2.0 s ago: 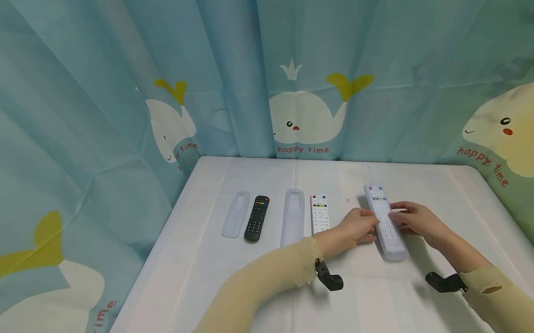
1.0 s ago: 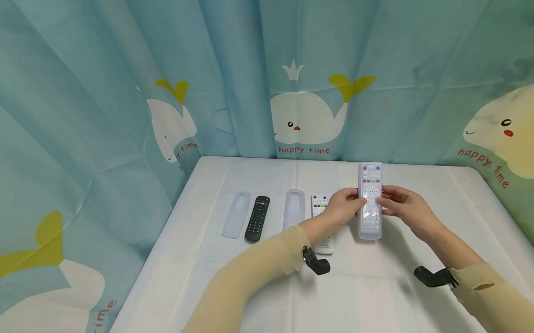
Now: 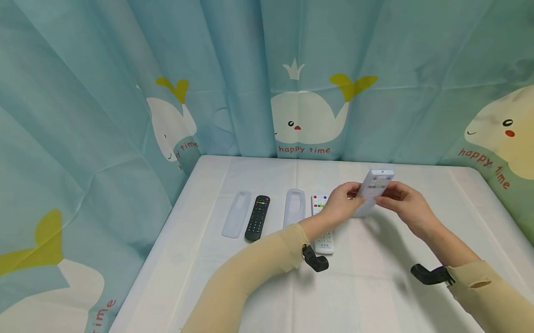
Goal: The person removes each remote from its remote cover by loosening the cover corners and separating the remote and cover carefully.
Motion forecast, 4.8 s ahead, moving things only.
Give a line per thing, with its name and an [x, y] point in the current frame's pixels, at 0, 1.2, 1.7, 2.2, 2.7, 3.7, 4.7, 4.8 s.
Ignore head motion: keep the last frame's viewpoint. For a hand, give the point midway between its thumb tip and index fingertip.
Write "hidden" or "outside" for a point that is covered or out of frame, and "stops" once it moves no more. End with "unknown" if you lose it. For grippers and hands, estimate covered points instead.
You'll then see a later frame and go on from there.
white remote control: [372, 193] [370, 202] [373, 210] [379, 223] [377, 234] [369, 213] [370, 204] [369, 205]
translucent silicone remote cover: [372, 194] [370, 203] [373, 210] [379, 223] [377, 234] [369, 213] [370, 204] [369, 205]
left hand: [366, 193] [359, 202] [360, 218] [365, 225] [367, 233] [364, 210] [364, 204] [365, 201]
right hand: [376, 194] [375, 203] [378, 213] [380, 226] [381, 225] [376, 203] stops

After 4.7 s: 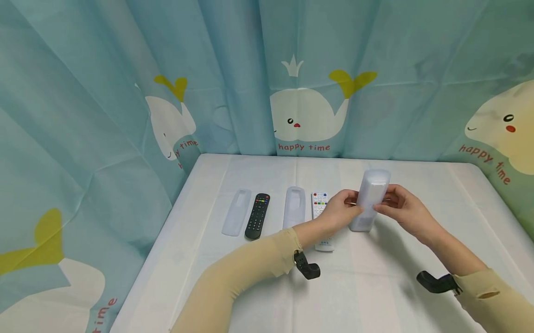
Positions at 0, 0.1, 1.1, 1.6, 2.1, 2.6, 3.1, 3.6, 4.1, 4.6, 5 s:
left hand: [364, 201] [365, 198] [372, 184] unknown
right hand: [377, 199] [376, 199] [386, 179] [386, 181] [387, 179] [386, 179] [382, 180] [379, 183] [383, 187] unknown

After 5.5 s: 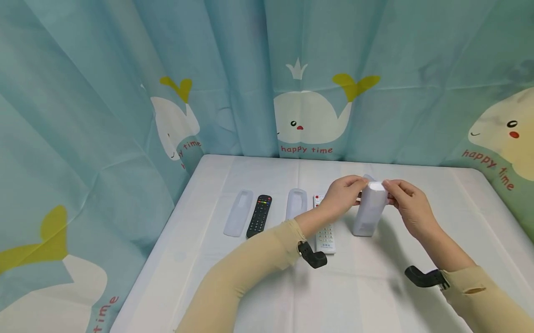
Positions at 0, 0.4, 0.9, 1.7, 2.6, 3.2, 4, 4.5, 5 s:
left hand: [370, 181] [362, 188] [363, 191] [359, 195] [357, 201] [356, 206] [355, 215] stops
right hand: [383, 186] [384, 186] [384, 187] [384, 193] [380, 197] [381, 205] [380, 218] [380, 213] [373, 211]

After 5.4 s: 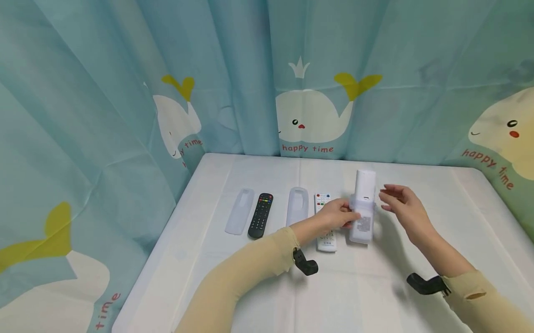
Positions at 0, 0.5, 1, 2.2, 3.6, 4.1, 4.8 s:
translucent silicone remote cover: [361, 221] [365, 225] [364, 226] [365, 228] [367, 230] [364, 233] [364, 236]
left hand: [359, 215] [358, 220] [353, 212] [354, 210] [370, 215] [374, 214] [375, 220]
right hand: [382, 190] [373, 179] [373, 180] [374, 182] [377, 180] [373, 180] [372, 180]

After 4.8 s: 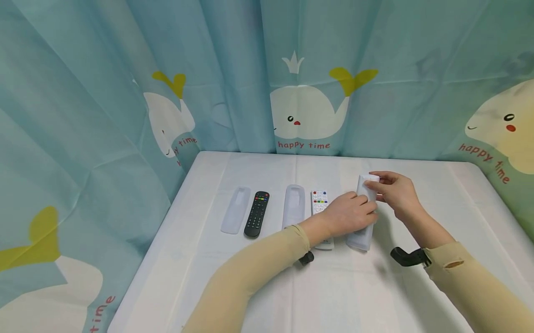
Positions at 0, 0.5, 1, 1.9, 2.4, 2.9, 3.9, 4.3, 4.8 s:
white remote control: [364, 211] [363, 211] [364, 210] [369, 208] [368, 204] [373, 202] [366, 211] [366, 212] [370, 208]
translucent silicone remote cover: [361, 233] [362, 240] [363, 238] [364, 227] [361, 220] [364, 221] [361, 234] [361, 240] [364, 235]
left hand: [372, 217] [375, 222] [373, 223] [354, 212] [352, 204] [353, 206] [373, 224] stops
right hand: [368, 177] [368, 177] [369, 176] [377, 176] [378, 174] [384, 172] [373, 180] [373, 181] [378, 178]

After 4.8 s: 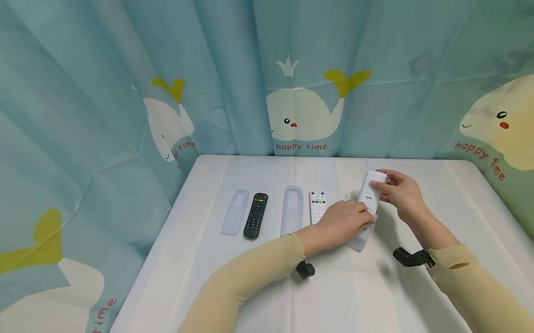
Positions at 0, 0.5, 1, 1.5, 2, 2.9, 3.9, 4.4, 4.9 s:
white remote control: [367, 207] [367, 208] [367, 207] [373, 201] [377, 195] stops
translucent silicone remote cover: [361, 233] [361, 229] [361, 228] [363, 224] [365, 217] [363, 222] [364, 224] stops
left hand: [369, 224] [350, 216] [347, 217] [351, 215] [356, 217] [358, 222] [362, 223] stops
right hand: [374, 177] [376, 177] [377, 175] [385, 170] [390, 165] [387, 166] [381, 169] stops

